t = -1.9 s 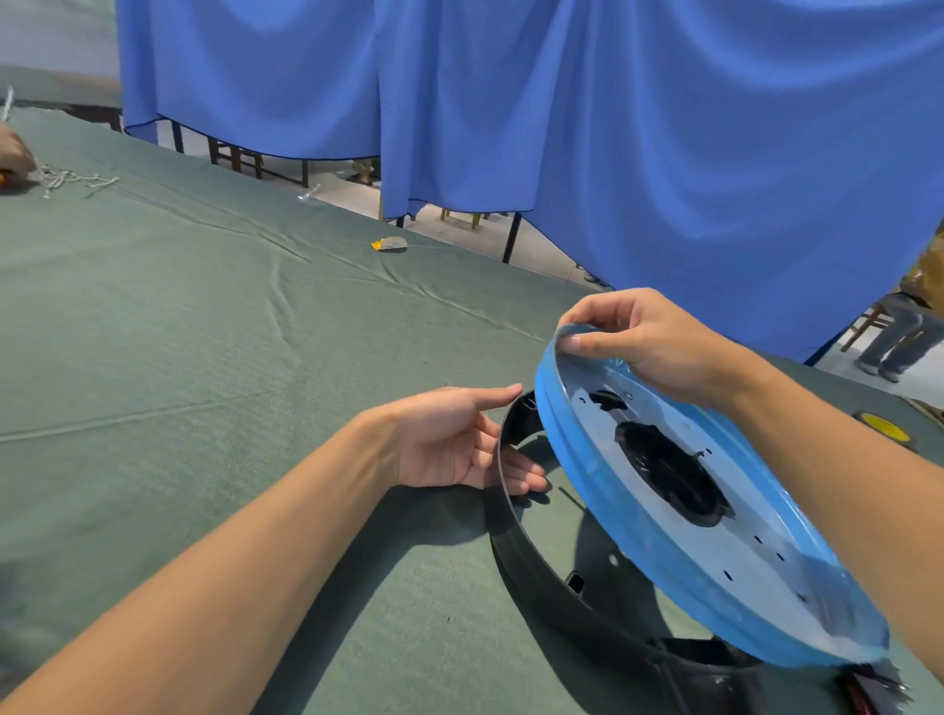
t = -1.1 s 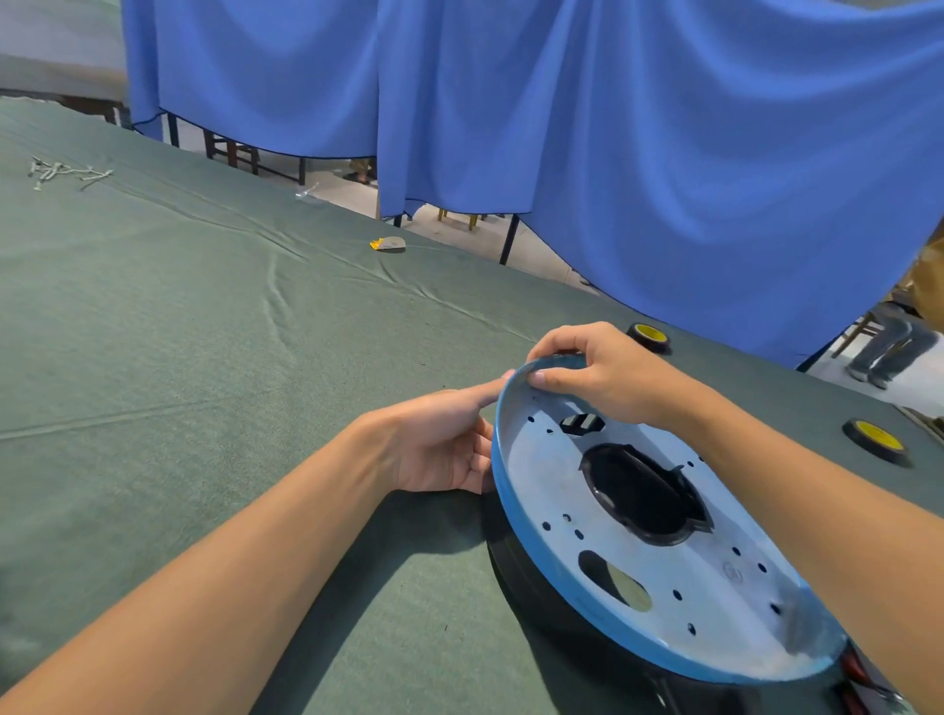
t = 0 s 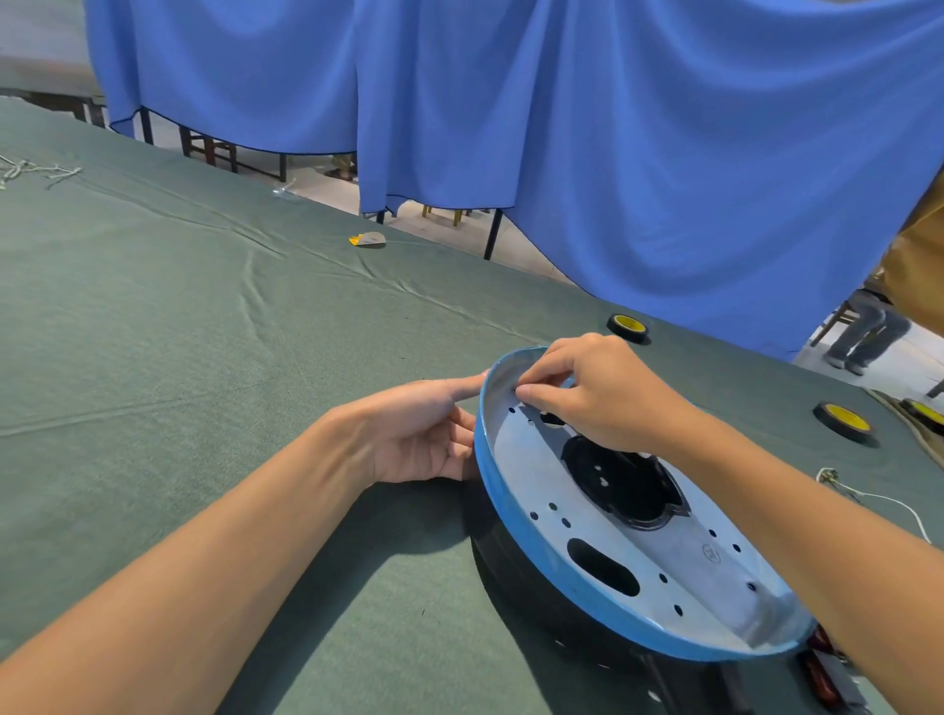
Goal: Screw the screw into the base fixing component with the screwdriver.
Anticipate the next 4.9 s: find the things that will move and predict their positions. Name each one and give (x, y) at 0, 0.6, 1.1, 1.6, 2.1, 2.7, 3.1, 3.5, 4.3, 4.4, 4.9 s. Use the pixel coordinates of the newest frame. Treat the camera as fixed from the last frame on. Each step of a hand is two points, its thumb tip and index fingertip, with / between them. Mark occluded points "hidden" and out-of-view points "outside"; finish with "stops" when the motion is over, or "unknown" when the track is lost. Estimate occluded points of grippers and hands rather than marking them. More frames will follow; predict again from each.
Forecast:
round blue metal pan housing: (631, 509) (633, 496) (676, 468) (642, 469) (623, 464) (618, 497) (615, 513) stops
black plastic base ring: (575, 604) (596, 559) (613, 535) (597, 570) (574, 594) (622, 645) (586, 630) (584, 637) stops
left hand: (503, 381)/(513, 427) (509, 404)/(514, 445) (508, 395)/(505, 452) (505, 378)/(511, 442) (523, 366)/(514, 449) (512, 360)/(538, 431) (512, 365)/(528, 433) (512, 367)/(528, 434) (513, 367)/(524, 434) stops
right hand: (516, 378)/(513, 392) (501, 426)/(529, 420) (571, 409)/(612, 396) (489, 448)/(515, 449) (621, 632)/(598, 557) (517, 535)/(569, 550) (504, 394)/(500, 388) (510, 384)/(503, 399) (519, 386)/(502, 399) stops

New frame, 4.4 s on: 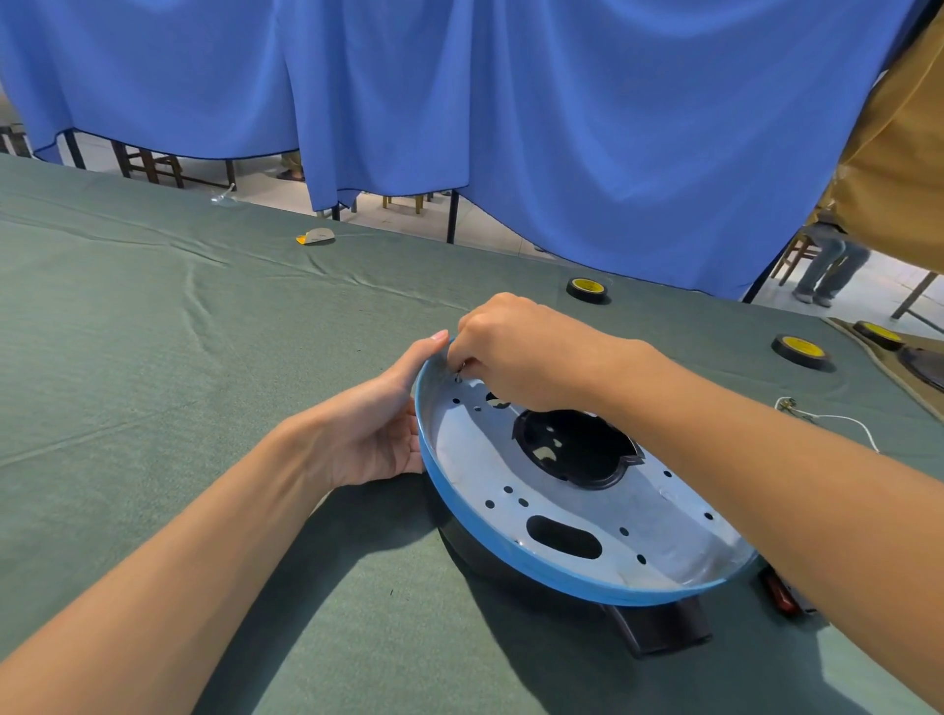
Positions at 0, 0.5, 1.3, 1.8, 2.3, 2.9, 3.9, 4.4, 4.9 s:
round blue metal pan housing: (575, 472) (576, 471) (583, 464) (579, 471) (554, 446) (532, 441) (586, 465) stops
black plastic base ring: (553, 593) (554, 592) (566, 608) (570, 626) (561, 577) (543, 567) (571, 602) stops
yellow-handled screwdriver: (906, 586) (906, 586) (906, 586) hidden hidden outside hidden hidden hidden
long metal screw: (454, 373) (457, 374) (457, 415) stops
left hand: (457, 342)/(478, 406) (456, 342)/(477, 405) (459, 344)/(474, 417) (446, 390)/(434, 440) (432, 394)/(440, 430) (417, 401)/(426, 437) (449, 367)/(452, 466) (459, 369)/(452, 458) (453, 368)/(451, 454)
right hand: (471, 362)/(459, 378) (472, 366)/(459, 380) (624, 346)/(636, 341) (637, 411)/(628, 402) (684, 346)/(674, 397) (846, 485)/(831, 482) (590, 300)/(580, 270) (515, 262)/(526, 230) (503, 275)/(493, 238)

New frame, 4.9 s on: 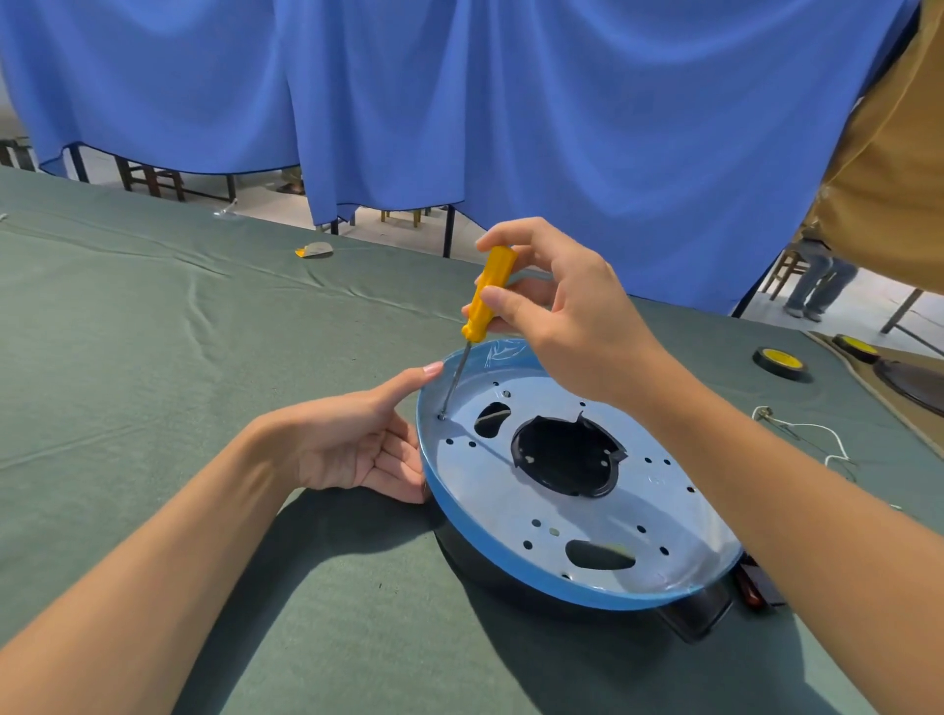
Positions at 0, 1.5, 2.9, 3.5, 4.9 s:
black plastic base ring: (553, 604) (552, 603) (537, 607) (536, 603) (564, 623)
yellow-handled screwdriver: (472, 335) (472, 343) (491, 359) (501, 367) (462, 365)
long metal screw: (441, 417) (447, 420) (452, 422) (458, 423) (438, 442)
left hand: (441, 375)/(441, 459) (448, 380)/(439, 462) (447, 382)/(444, 458) (453, 379)/(445, 454) (440, 391)/(437, 417)
right hand: (487, 289)/(478, 254) (461, 266)/(449, 265) (463, 305)/(467, 265) (454, 307)/(492, 298) (424, 311)/(447, 311)

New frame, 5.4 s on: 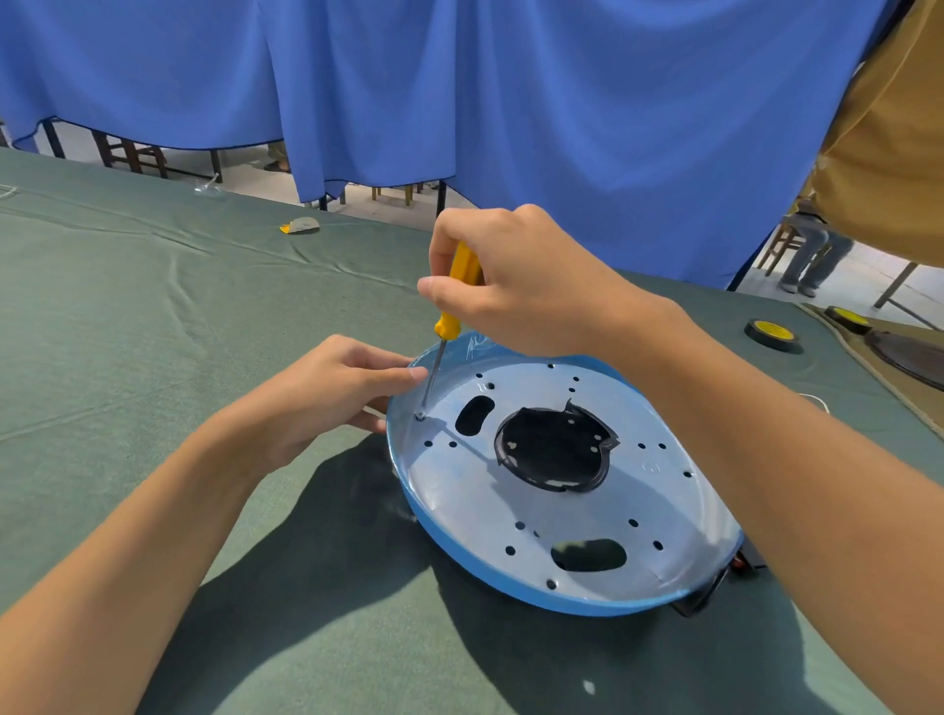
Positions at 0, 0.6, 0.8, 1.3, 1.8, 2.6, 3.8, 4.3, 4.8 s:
black plastic base ring: (693, 599) (557, 596) stops
left hand: (427, 375)/(454, 385) (418, 360)/(423, 390) (417, 360)/(418, 394) (452, 379)/(462, 369) (440, 376)/(446, 362) (443, 370)/(457, 384) (457, 366)/(456, 373) (446, 366)/(458, 372) (446, 357)/(456, 360)
right hand: (418, 276)/(441, 280) (417, 278)/(441, 281) (412, 283)/(434, 284) (416, 271)/(438, 283) (379, 280)/(420, 272) (414, 287)/(416, 294) (382, 271)/(446, 271) (386, 292)/(419, 284) (416, 279)/(410, 280)

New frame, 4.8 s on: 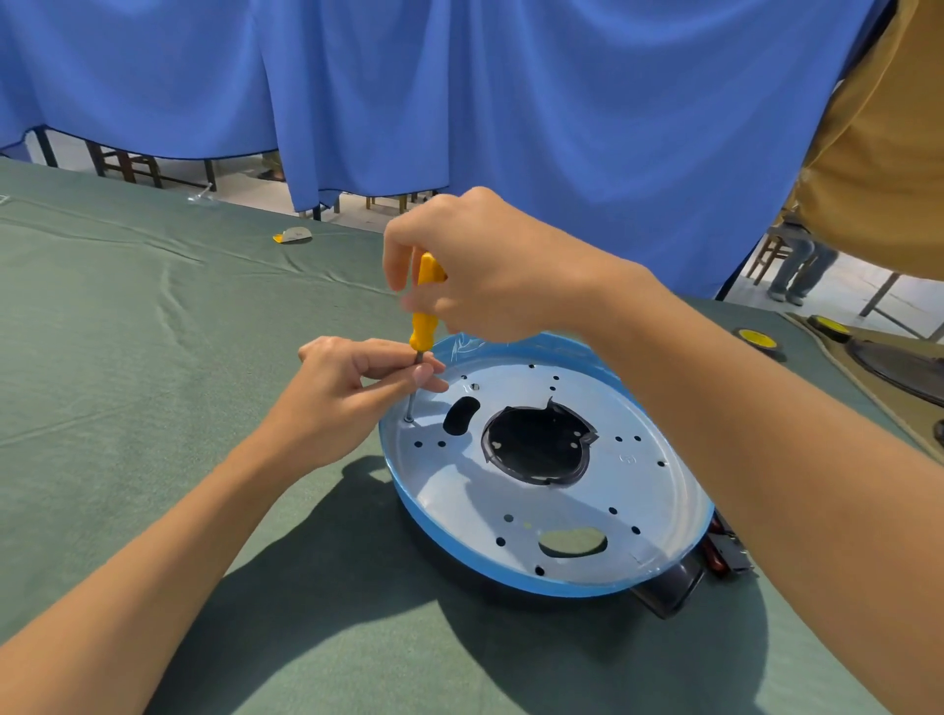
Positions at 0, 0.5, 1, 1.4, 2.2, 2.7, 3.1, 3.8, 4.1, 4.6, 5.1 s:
left hand: (433, 366)/(443, 369) (450, 375)/(442, 366) (432, 373)/(440, 379) (427, 374)/(439, 372) (430, 371)/(442, 378) (446, 380)/(443, 379) (441, 377)/(441, 383) (434, 377)/(434, 373) (442, 370)/(441, 376) (448, 376)/(440, 369) (389, 347)/(410, 351)
right hand: (403, 290)/(397, 291) (364, 290)/(414, 284) (367, 293)/(415, 297) (379, 300)/(402, 295) (389, 302)/(407, 296) (371, 290)/(418, 287) (366, 288)/(415, 286) (374, 282)/(429, 286) (385, 303)/(425, 305) (370, 300)/(428, 299) (391, 306)/(422, 314)

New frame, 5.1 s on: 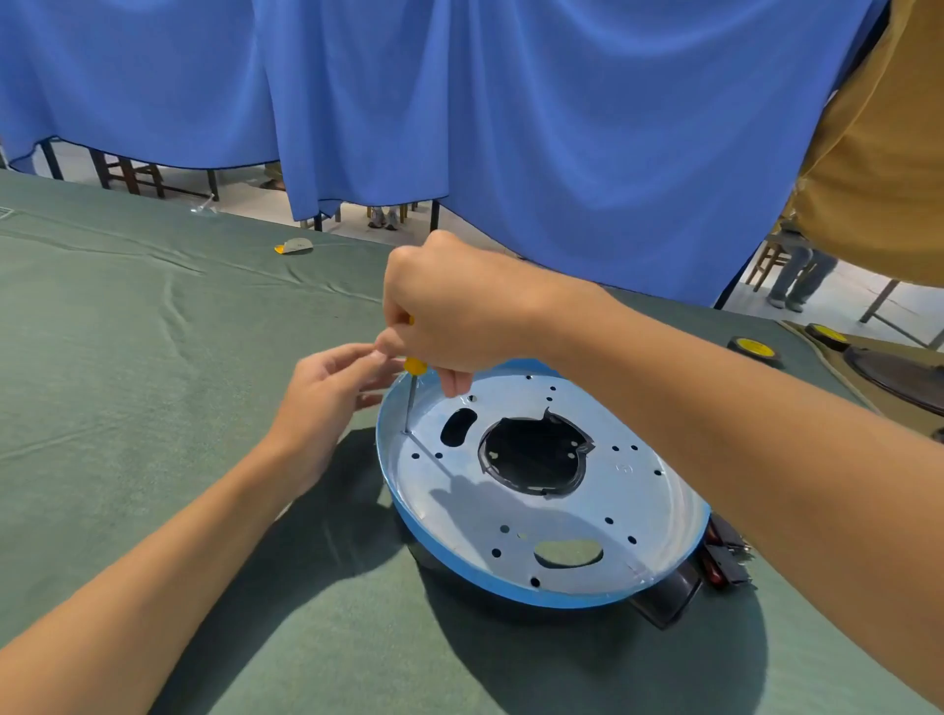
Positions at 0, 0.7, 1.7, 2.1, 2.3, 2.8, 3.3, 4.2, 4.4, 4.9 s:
black plastic base ring: (537, 610) (665, 598) (668, 604) (669, 604) (671, 607) (670, 607) (671, 605) (671, 606) (672, 606) (666, 600)
yellow-handled screwdriver: (416, 364) (418, 347) (409, 347) (423, 363) (418, 350) (439, 359) (419, 353) (431, 357) (498, 314) (642, 359)
left hand: (388, 361)/(409, 365) (430, 366)/(447, 390) (426, 368)/(436, 404) (431, 364)/(437, 397) (426, 369)/(425, 412) (423, 371)/(449, 394) (426, 370)/(424, 410) (428, 371)/(434, 414) (422, 378)/(412, 437) (438, 410)/(439, 428)
right hand: (391, 321)/(421, 330) (409, 356)/(458, 323) (393, 357)/(411, 363) (389, 355)/(441, 338) (409, 355)/(423, 344) (437, 319)/(470, 347) (421, 341)/(412, 361) (415, 314)/(442, 335) (493, 290)/(536, 336) (662, 356)/(635, 353)

